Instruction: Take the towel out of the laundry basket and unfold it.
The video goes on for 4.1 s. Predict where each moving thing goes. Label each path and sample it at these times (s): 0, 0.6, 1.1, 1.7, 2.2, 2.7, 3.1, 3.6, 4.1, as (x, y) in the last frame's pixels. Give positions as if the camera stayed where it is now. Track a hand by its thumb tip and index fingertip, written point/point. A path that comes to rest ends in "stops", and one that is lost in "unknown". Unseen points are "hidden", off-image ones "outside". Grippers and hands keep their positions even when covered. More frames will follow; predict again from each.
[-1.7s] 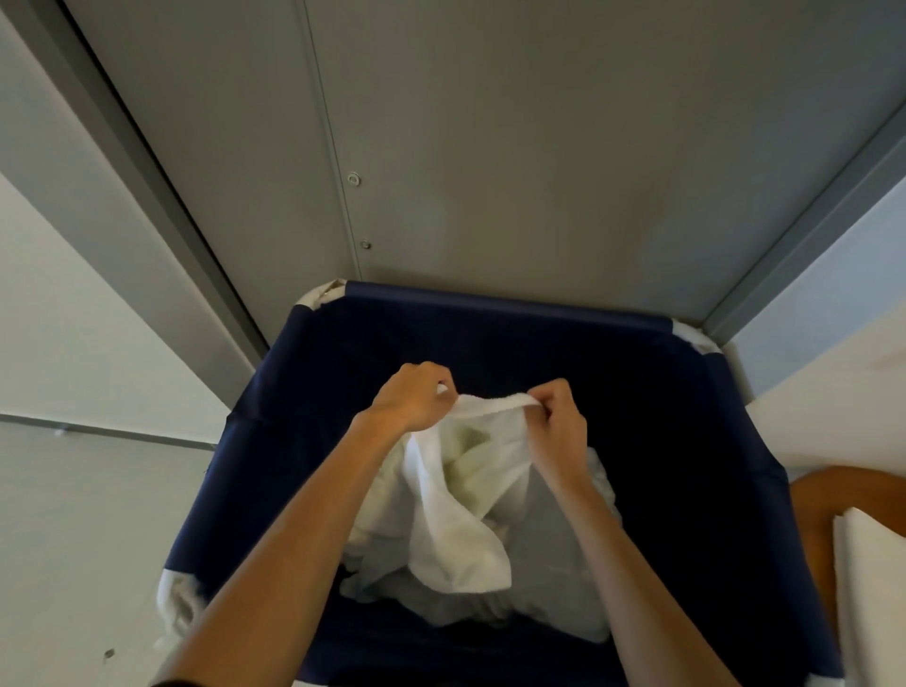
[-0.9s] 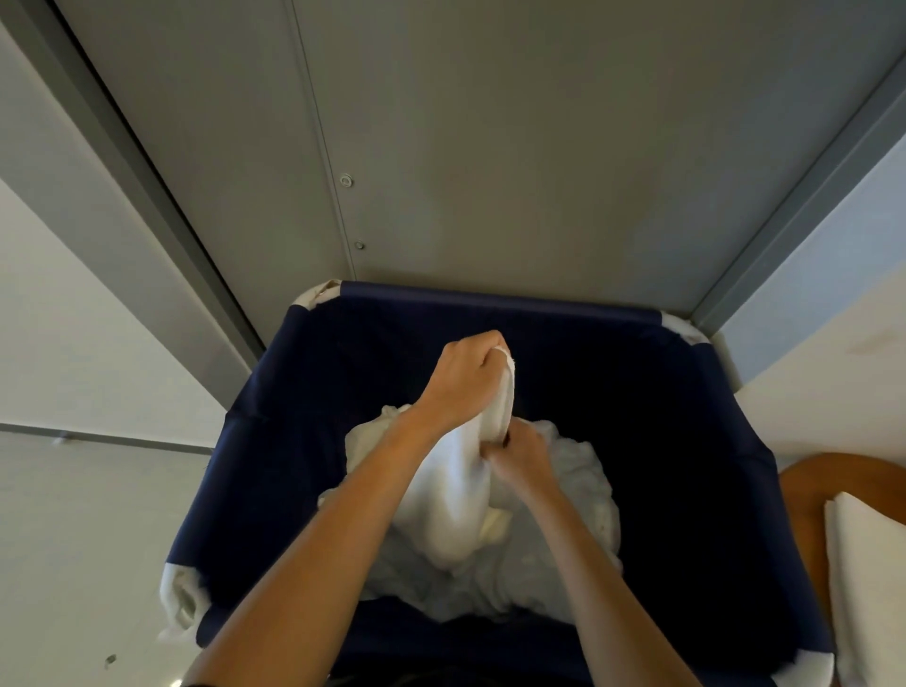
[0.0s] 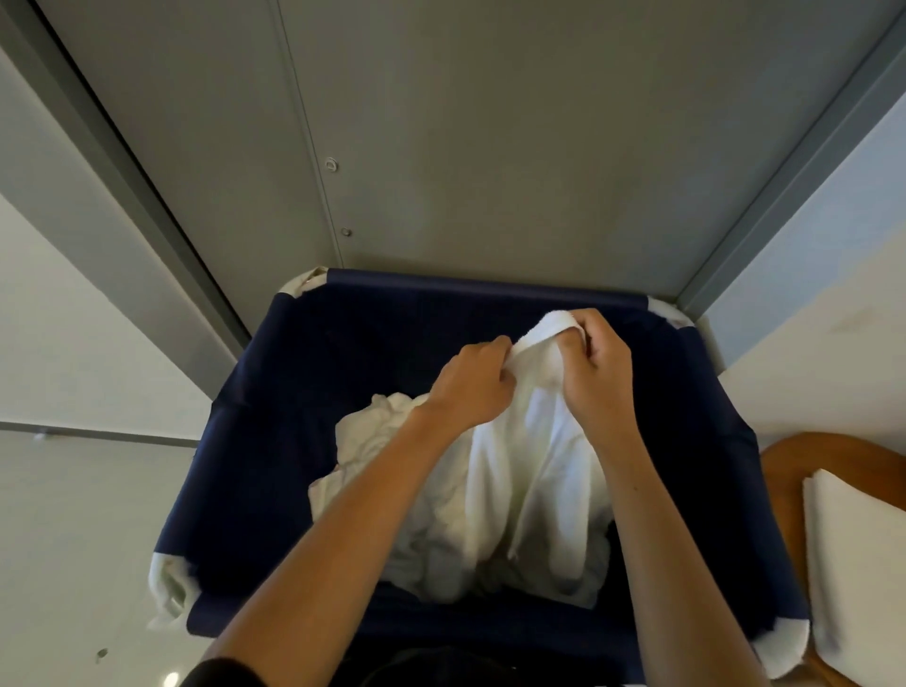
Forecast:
white towel: (527, 453) (519, 444) (481, 446) (466, 445) (464, 443) (452, 445) (450, 432) (451, 452) (471, 473)
left hand: (499, 370)/(501, 372) (503, 369)/(502, 373) (481, 326)/(492, 323) (463, 331)/(488, 337) (475, 335)/(493, 339) (468, 327)/(480, 334) (478, 302)/(492, 308) (389, 329)/(399, 295) (465, 392)/(475, 393)
right hand: (570, 332)/(551, 332) (566, 328)/(548, 327) (534, 371)/(530, 379) (509, 352)/(504, 348) (499, 371)/(490, 348) (472, 393)/(482, 405) (466, 428)/(482, 440) (501, 424)/(517, 439) (509, 406)/(512, 419)

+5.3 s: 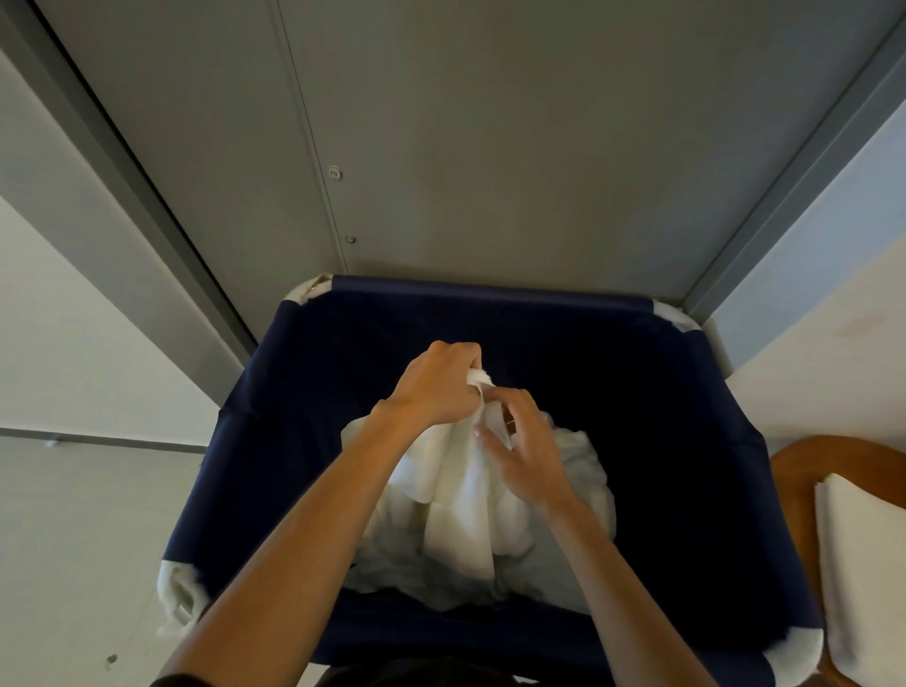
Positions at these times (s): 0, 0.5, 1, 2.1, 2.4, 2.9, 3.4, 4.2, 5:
white towel: (459, 477) (451, 482) (452, 469) (477, 497) (457, 482) (468, 476) (460, 493) (450, 485) (444, 482)
left hand: (463, 389)/(472, 384) (463, 391)/(475, 385) (434, 367)/(445, 363) (485, 418)/(485, 414) (469, 409)/(476, 397) (419, 408)/(426, 393) (470, 423)/(473, 419) (445, 410)/(450, 404) (434, 402)/(441, 398)
right hand: (476, 423)/(476, 396) (458, 447)/(468, 434) (491, 468)/(499, 457) (496, 437)/(500, 429) (488, 460)/(492, 447) (516, 442)/(517, 441) (489, 446)/(486, 438) (483, 463)/(482, 456) (490, 473)/(489, 464)

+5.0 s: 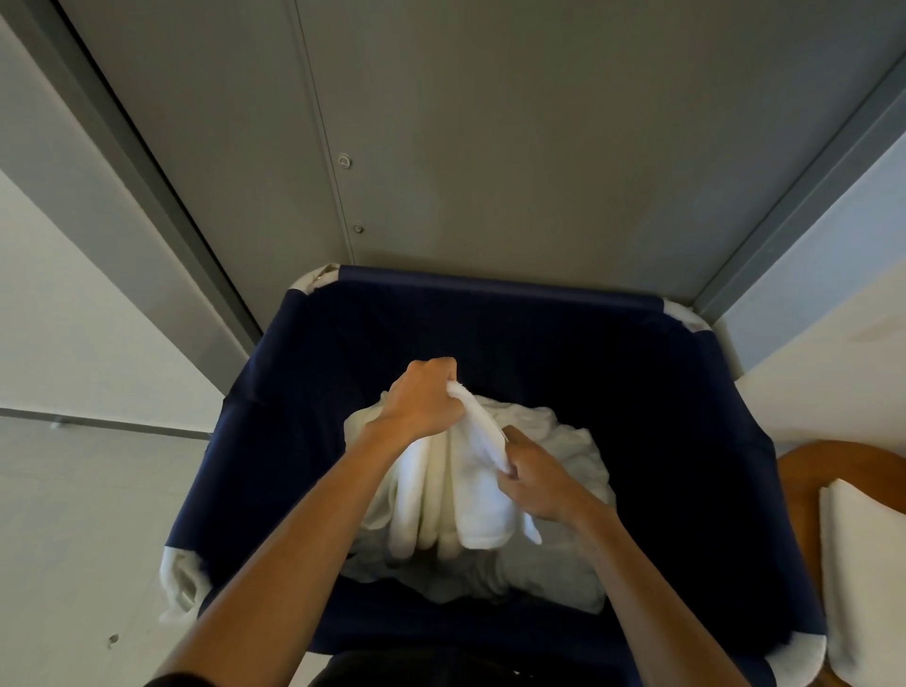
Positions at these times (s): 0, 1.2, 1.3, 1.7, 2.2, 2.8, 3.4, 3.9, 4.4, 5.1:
white towel: (450, 479) (477, 502) (473, 504) (460, 511) (464, 501) (470, 503) (475, 503) (478, 502) stops
left hand: (442, 398)/(449, 394) (487, 434)/(489, 433) (490, 440)/(493, 439) (514, 449)/(500, 461) (508, 436)/(494, 456) (514, 433)/(513, 444) (521, 431)/(525, 434) (525, 442)/(515, 435) (520, 446)/(507, 448) (522, 451)/(505, 450)
right hand: (496, 471)/(495, 461) (511, 466)/(514, 452) (507, 471)/(511, 457) (479, 455)/(500, 463) (521, 445)/(498, 427) (525, 437)/(523, 418) (512, 440)/(512, 429) (521, 434)/(535, 440) (505, 434)/(525, 436) (520, 441)/(536, 465)

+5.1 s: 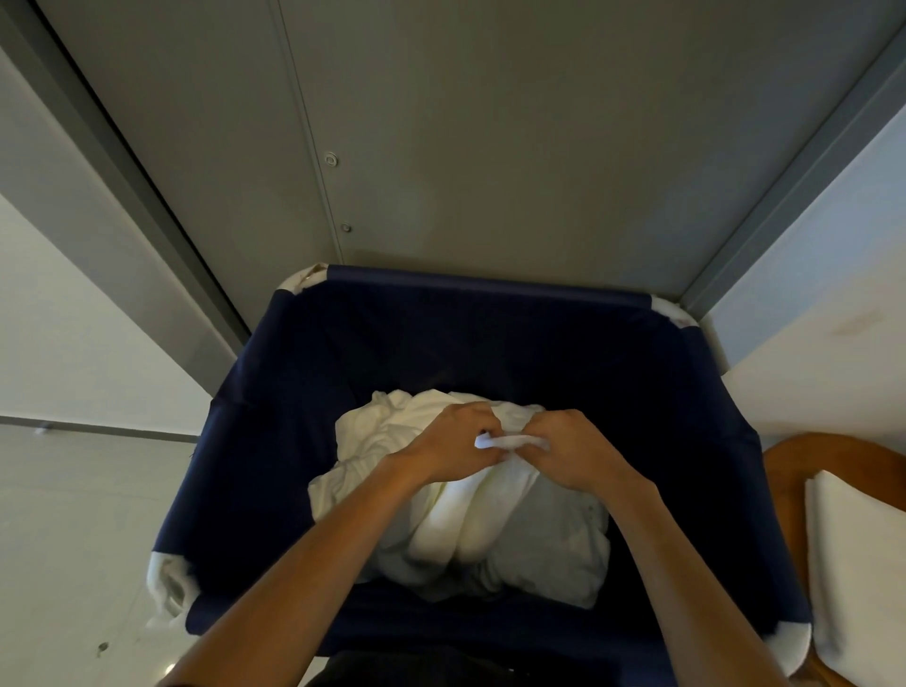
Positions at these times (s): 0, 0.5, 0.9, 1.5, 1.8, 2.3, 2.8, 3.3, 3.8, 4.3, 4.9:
white towel: (473, 503) (486, 469) (483, 464) (494, 459) (529, 442) (475, 480) (481, 467) (459, 454) (453, 453) (459, 482) (463, 461)
left hand: (511, 449)/(494, 448) (484, 421)/(464, 420) (481, 430)/(470, 429) (460, 434)/(460, 432) (437, 450)/(442, 452) (487, 401)/(502, 401) (421, 433)/(434, 433) (346, 425)/(348, 422) (396, 409)/(393, 431) (462, 413)/(464, 429) (398, 420)/(400, 396)
right hand: (509, 440)/(525, 463) (555, 394)/(560, 416) (563, 381)/(540, 369) (588, 357)/(575, 343) (654, 312)/(659, 296) (500, 430)/(490, 427) (515, 418)/(512, 417) (544, 383)/(538, 380) (536, 394)/(532, 390) (466, 424)/(473, 424) (518, 412)/(507, 400)

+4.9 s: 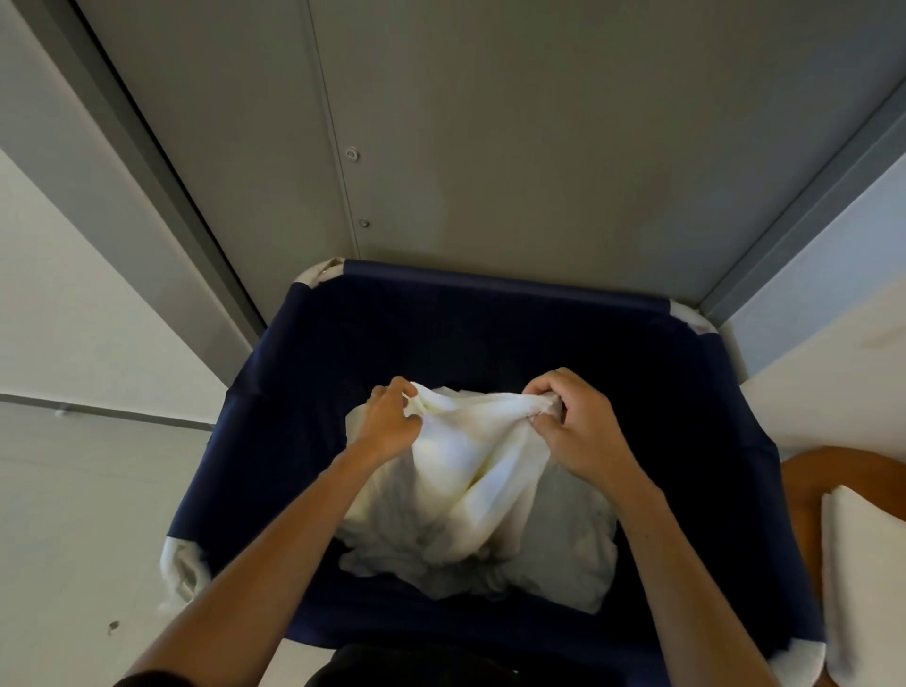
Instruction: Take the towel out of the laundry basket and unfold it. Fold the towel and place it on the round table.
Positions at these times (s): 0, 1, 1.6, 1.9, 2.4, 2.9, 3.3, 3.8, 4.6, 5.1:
white towel: (476, 460) (493, 423) (481, 394) (476, 414) (484, 417) (599, 399) (830, 473) outside outside outside
left hand: (412, 417)/(414, 392) (375, 328)/(361, 334) (355, 298)/(352, 298) (370, 328)/(364, 306) (369, 317)/(385, 306) (494, 236)/(501, 244) (736, 230)/(736, 230) outside outside outside
right hand: (534, 414)/(523, 402) (659, 378)/(642, 357) (655, 335)/(643, 316) (612, 366)/(626, 328) (645, 384)/(673, 364) (816, 406)/(826, 421) outside outside unknown

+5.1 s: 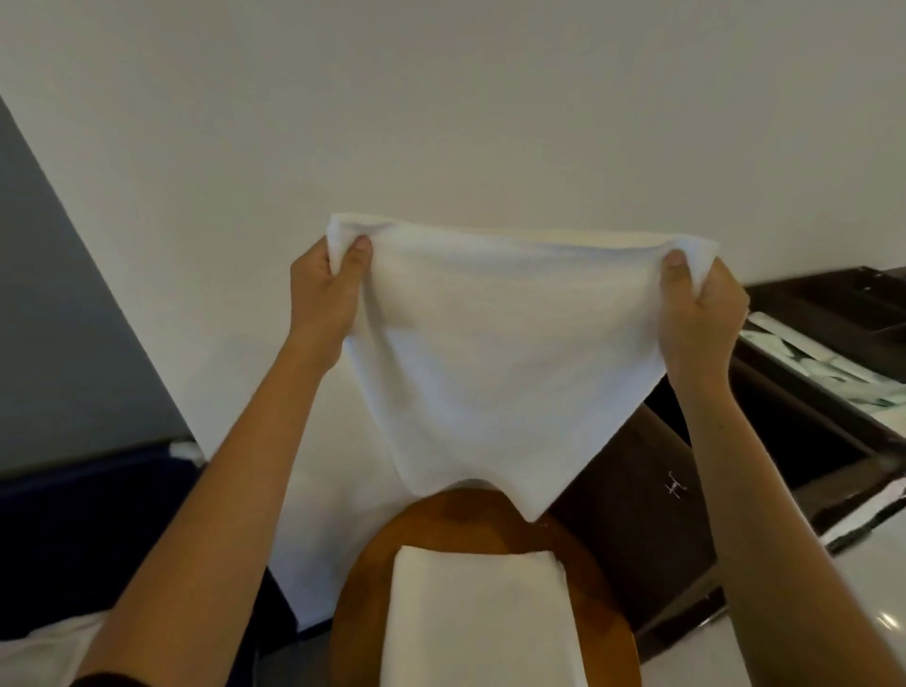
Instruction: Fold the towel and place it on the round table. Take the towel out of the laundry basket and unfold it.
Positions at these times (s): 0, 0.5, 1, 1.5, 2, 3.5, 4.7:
white towel: (507, 354) (533, 492) (529, 601) (493, 620) (483, 624) (497, 662) outside
left hand: (362, 241)/(369, 249) (384, 382)/(397, 395) (390, 518)/(403, 521) (399, 531)/(402, 532) (395, 681)/(384, 667) outside outside
right hand: (678, 252)/(673, 284) (697, 388)/(683, 406) (655, 523)/(645, 525) (586, 545)/(584, 551) (566, 666)/(577, 649) outside outside

